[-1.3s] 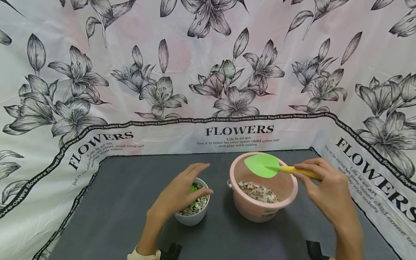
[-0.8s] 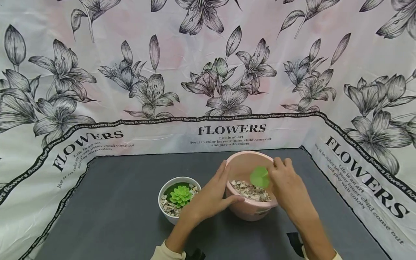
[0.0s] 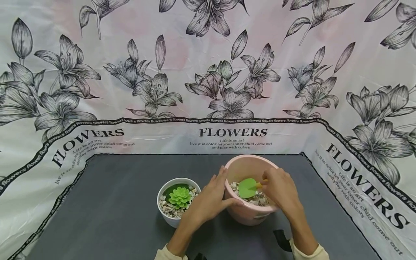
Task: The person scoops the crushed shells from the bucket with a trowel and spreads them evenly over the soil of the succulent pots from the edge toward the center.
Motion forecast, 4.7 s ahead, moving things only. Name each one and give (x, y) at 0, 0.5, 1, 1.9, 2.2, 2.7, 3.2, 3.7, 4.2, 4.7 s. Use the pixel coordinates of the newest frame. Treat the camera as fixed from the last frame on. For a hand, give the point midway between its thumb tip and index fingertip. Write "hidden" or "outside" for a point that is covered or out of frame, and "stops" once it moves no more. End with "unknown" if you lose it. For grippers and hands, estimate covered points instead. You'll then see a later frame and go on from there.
green trowel with yellow handle: (254, 186) (254, 187) (267, 181) (272, 181) (267, 180) (259, 179) (244, 179) (232, 178) (225, 179) (216, 180)
left hand: (238, 183) (238, 183) (237, 183) (234, 182) (228, 180) (217, 180) (203, 179) (193, 180) (184, 182) (177, 186)
right hand: (266, 186) (268, 180) (288, 176) (295, 178) (291, 177) (281, 176) (266, 174) (253, 174) (245, 174) (236, 173)

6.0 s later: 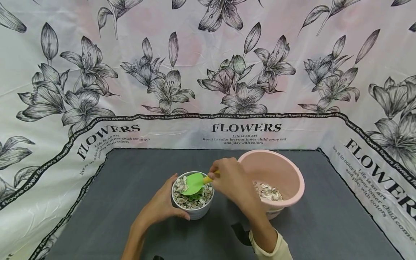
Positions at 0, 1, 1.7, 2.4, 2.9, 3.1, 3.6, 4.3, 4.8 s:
green trowel with yellow handle: (200, 182) (195, 180) (196, 179) (195, 179) (197, 178) (200, 176) (219, 174) (259, 175) (274, 174)
left hand: (188, 193) (188, 196) (186, 193) (186, 195) (186, 193) (186, 192) (191, 182) (211, 175) (227, 179)
right hand: (213, 175) (210, 175) (210, 176) (212, 175) (214, 176) (216, 174) (239, 170) (281, 173) (297, 172)

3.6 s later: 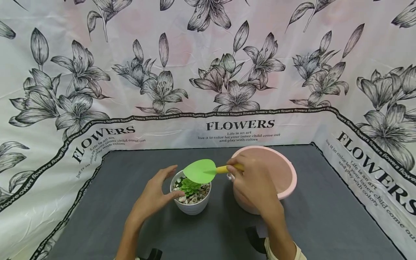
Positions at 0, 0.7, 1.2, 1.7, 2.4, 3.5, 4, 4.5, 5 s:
green trowel with yellow handle: (212, 170) (250, 170) (265, 169) (273, 167) (270, 178) (261, 180) (271, 174) (275, 170) (271, 170)
left hand: (185, 180) (205, 172) (220, 176) (234, 177) (244, 178) (244, 179) (244, 178) (243, 179) (235, 176)
right hand: (231, 166) (272, 168) (287, 166) (289, 168) (282, 179) (275, 171) (292, 168) (299, 167) (295, 166)

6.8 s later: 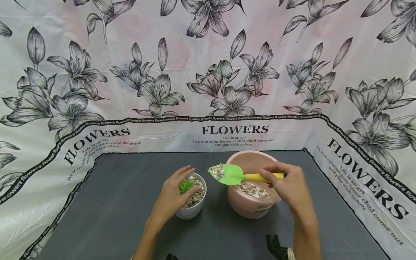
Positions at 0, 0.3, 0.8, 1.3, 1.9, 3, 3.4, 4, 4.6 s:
green trowel with yellow handle: (242, 176) (238, 177) (228, 178) (216, 179) (199, 184) (182, 183) (178, 179) (230, 159) (256, 180)
left hand: (201, 178) (199, 179) (190, 180) (185, 183) (180, 189) (185, 194) (181, 195) stops
right hand: (263, 169) (258, 169) (247, 170) (235, 172) (213, 175) (188, 174) (186, 175) (242, 156) (268, 168)

